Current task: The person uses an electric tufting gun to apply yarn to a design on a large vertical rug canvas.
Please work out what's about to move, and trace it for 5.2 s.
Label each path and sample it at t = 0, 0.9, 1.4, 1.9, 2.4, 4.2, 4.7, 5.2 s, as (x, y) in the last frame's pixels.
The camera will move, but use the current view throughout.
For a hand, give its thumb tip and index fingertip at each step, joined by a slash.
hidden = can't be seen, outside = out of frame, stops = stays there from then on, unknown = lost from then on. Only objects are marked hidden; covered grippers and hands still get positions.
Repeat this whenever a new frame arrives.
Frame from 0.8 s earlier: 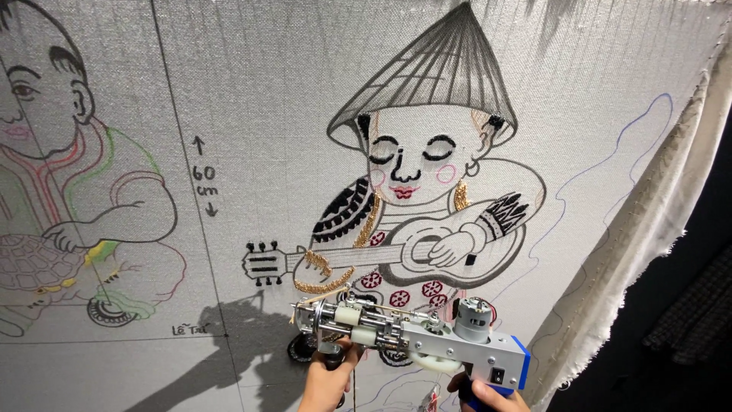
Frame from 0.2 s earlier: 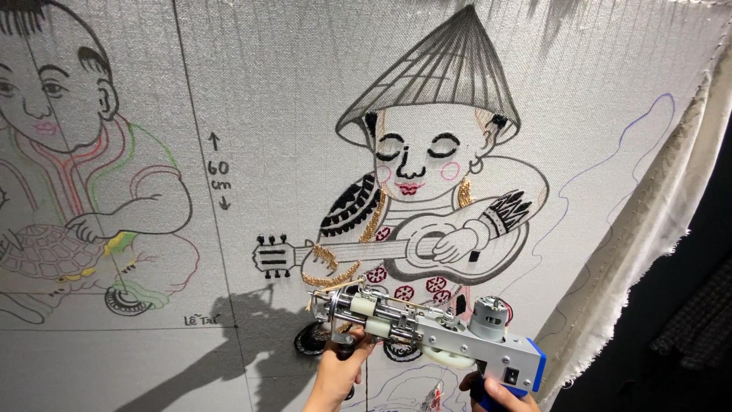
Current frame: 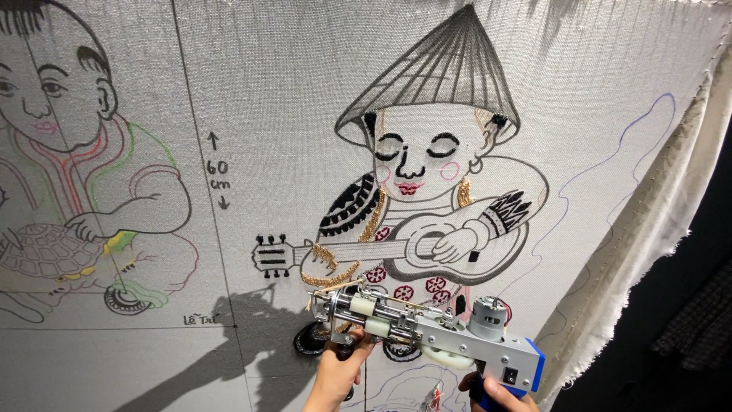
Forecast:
silver and blue tufting gun: (440, 335) (442, 334) (444, 334) (446, 335) (446, 337) (90, 227) (174, 258) (238, 281)
tan yarn strand: (367, 383) (371, 388) (375, 388) (376, 386) (378, 384) (229, 341) (445, 299) (394, 293)
left hand: (370, 341)/(369, 338) (374, 343)/(373, 340) (377, 342)/(376, 339) (379, 344)/(379, 339) (379, 347)/(381, 342) (48, 292)/(53, 272) (130, 288)/(144, 281) (190, 302)/(200, 298)
right hand: (490, 382)/(472, 378) (491, 375)/(470, 384) (495, 375)/(473, 385) (498, 376)/(485, 363) (495, 371)/(485, 358) unknown

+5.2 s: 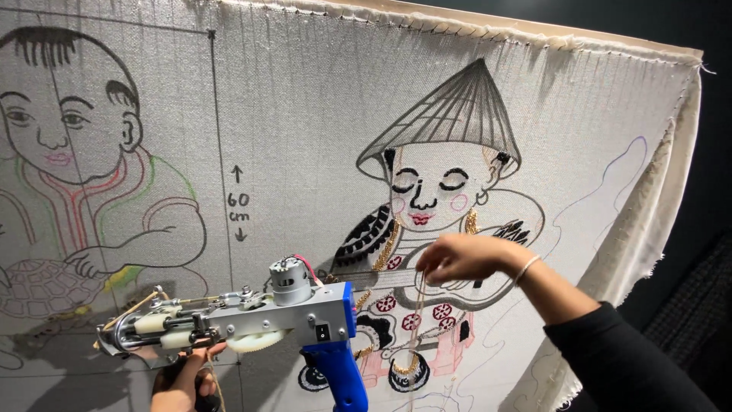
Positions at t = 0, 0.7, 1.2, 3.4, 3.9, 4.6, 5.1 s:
silver and blue tufting gun: (249, 322) (424, 313) (500, 298) (498, 340) (502, 335) (507, 340) (502, 335)
tan yarn strand: (416, 326) (343, 357) (399, 344) (417, 357) (416, 362) (421, 369) (418, 368)
left hand: (202, 347)/(210, 342) (353, 308)/(360, 312) (431, 278)/(437, 284) (434, 303)/(435, 311) stops
right hand: (429, 275)/(419, 263) (454, 357)/(436, 363) (507, 357)/(502, 359) unknown

